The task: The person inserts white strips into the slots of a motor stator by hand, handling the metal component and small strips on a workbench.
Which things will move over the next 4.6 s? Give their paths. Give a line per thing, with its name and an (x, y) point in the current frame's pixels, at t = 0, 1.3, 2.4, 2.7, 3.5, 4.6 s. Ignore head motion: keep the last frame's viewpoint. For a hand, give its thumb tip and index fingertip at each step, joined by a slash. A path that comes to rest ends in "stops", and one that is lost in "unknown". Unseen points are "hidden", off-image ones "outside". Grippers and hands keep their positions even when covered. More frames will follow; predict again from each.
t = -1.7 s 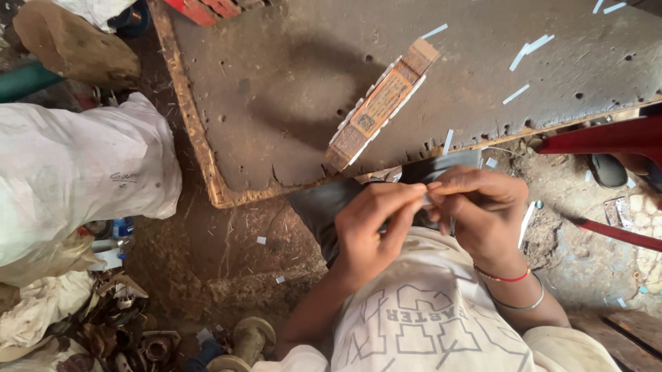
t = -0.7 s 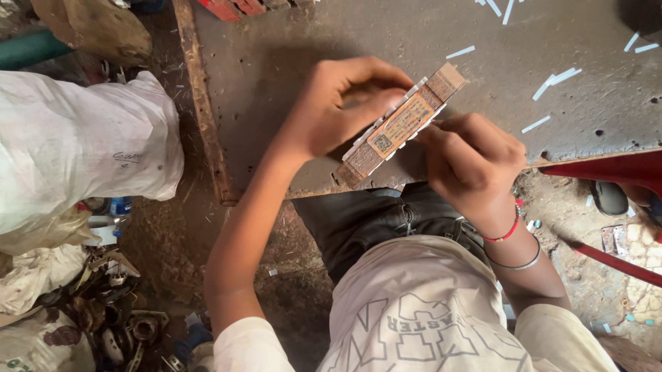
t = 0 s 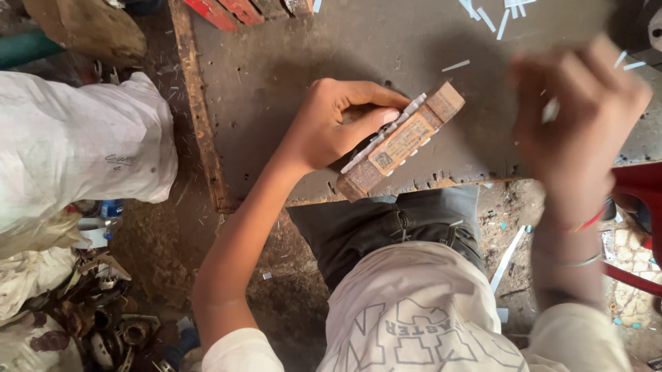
rusty stator with label and white slot liners: (401, 142) (408, 136) (418, 138) (421, 140) (420, 139) (413, 139)
left hand: (391, 113)/(409, 103) (419, 245)/(410, 232) (380, 219)/(370, 134) (381, 222)/(371, 136) (382, 222)/(368, 135) (385, 191)/(335, 141)
right hand: (535, 87)/(521, 85) (428, 243)/(424, 230) (419, 167)/(421, 163) (405, 173)/(415, 174) (421, 159)/(438, 168) unknown

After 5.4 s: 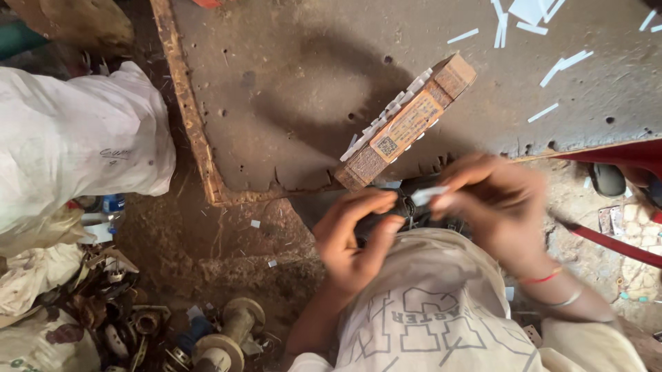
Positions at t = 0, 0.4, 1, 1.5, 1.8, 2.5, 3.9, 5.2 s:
white insulation paper piece: (427, 194) (425, 213) (391, 167) (394, 159) (391, 158) (392, 164) hidden hidden
white insulation paper piece: hidden hidden hidden hidden hidden hidden (459, 165) (379, 164)
left hand: (382, 215)/(374, 203) (422, 227)/(422, 218) (347, 224)/(339, 198) (369, 202)/(346, 131) (376, 198)/(345, 130) (381, 196)/(349, 131) (369, 215)/(368, 207) (336, 200)/(319, 152)
right hand: (448, 187)/(457, 183) (445, 209)/(438, 202) (402, 175)/(415, 165) (403, 156)/(405, 150) (401, 157)/(406, 153) (394, 158)/(401, 158) (449, 184)/(453, 166) (393, 169)/(396, 157)

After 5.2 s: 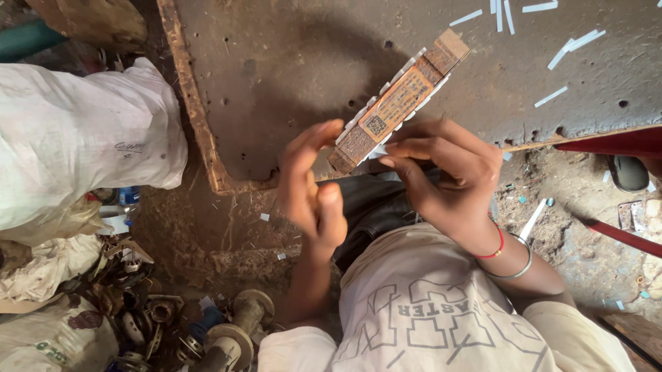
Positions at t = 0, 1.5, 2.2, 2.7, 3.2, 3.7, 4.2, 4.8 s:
white insulation paper piece: hidden hidden (535, 46) (455, 190) (437, 216) (439, 100) hidden hidden
left hand: (333, 185)/(317, 138) (376, 146)/(349, 122) (324, 203)/(313, 197) (418, 201)/(417, 186) (443, 236)/(436, 216) (286, 159)/(290, 135) (412, 80)/(426, 51) (395, 67)/(414, 52)
right hand: (391, 157)/(394, 145) (460, 129)/(468, 140) (545, 74)/(546, 52) (463, 187)/(466, 178) (453, 211)/(445, 202) (461, 111)/(457, 101) (450, 97)/(443, 97) (463, 81)/(465, 83)

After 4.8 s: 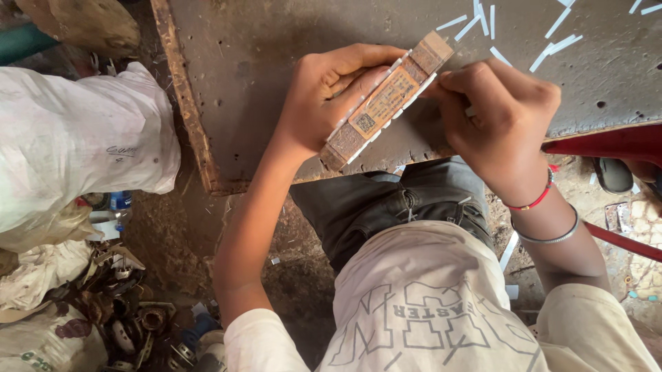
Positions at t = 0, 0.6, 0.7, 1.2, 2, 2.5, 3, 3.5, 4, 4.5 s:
rusty stator with label and white slot liners: (386, 101) (391, 111) (391, 111) (391, 111) (391, 111) (391, 111) (389, 91) (373, 116) (370, 121) (374, 126)
white insulation paper piece: hidden (494, 102) (477, 119) (434, 198) (436, 201) (434, 193) (400, 176) (386, 138) (392, 133) (395, 134)
left hand: (385, 71)/(403, 56) (257, 158)/(250, 143) (282, 203)/(274, 190) (423, 202)/(423, 185) (424, 211)/(426, 200) (437, 224)/(420, 207) (426, 95)/(389, 68) (380, 148)/(350, 85) (377, 158)/(344, 93) (380, 162)/(344, 96)
right hand: (453, 84)/(455, 86) (466, 147)/(490, 114) (465, 153)/(480, 128) (451, 199)/(448, 188) (448, 201)/(444, 194) (437, 197)/(451, 182) (405, 183)/(417, 164) (403, 141)/(401, 136) stops

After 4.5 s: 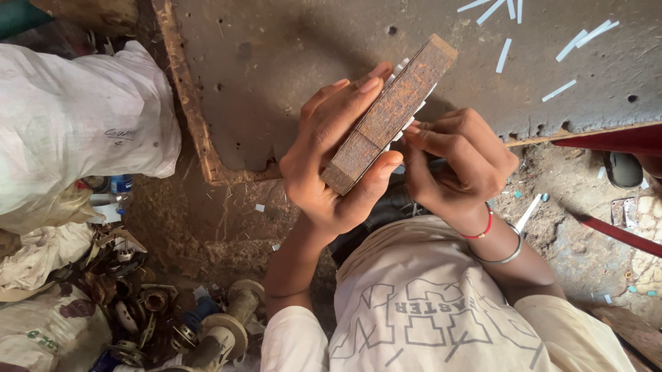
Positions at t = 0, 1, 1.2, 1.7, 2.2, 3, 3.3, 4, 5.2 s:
rusty stator with label and white slot liners: (390, 114) (375, 134) (367, 133) (380, 134) (401, 147) (378, 143) (262, 107) (185, 30) (178, 24)
left hand: (395, 153)/(360, 81) (375, 186)/(343, 99) (364, 198)/(341, 84) (374, 213)/(344, 74) (298, 229)/(385, 62) (381, 212)/(375, 170) (259, 161)/(251, 112) (157, 68)/(174, 31) (194, 197)/(193, 185)
right hand: (415, 130)/(416, 126) (405, 124)/(428, 116) (399, 130)/(425, 119) (407, 130)/(424, 134) (449, 176)/(482, 41) (505, 161)/(502, 66) (464, 160)/(452, 110) (443, 144)/(443, 111) outside

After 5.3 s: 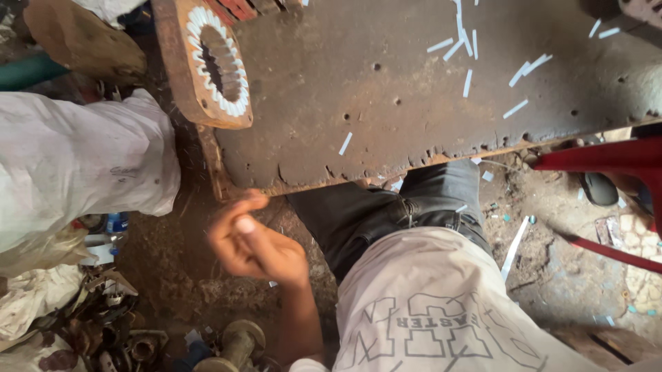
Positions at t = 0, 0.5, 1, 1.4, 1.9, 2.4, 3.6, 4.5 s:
rusty stator with protruding bolts: hidden (410, 104) (364, 107) (377, 124) (377, 116) (377, 116) (356, 112) (382, 122)
white insulation paper piece: hidden hidden hidden (497, 82) (446, 196) (422, 203) (382, 134) hidden
left hand: (245, 215)/(244, 203) (447, 171)/(399, 125) (362, 172)/(348, 136) (367, 187)/(344, 141) (362, 219)/(350, 207) (419, 216)/(417, 196) (370, 173)/(308, 179) (376, 166)/(337, 120)
right hand: (583, 25)/(591, 14) (458, 113)/(432, 113) (558, 44)/(536, 29) (484, 129)/(498, 92) (452, 196)/(454, 189) (436, 207)/(432, 199) (405, 137)/(405, 132) (392, 131)/(412, 124)

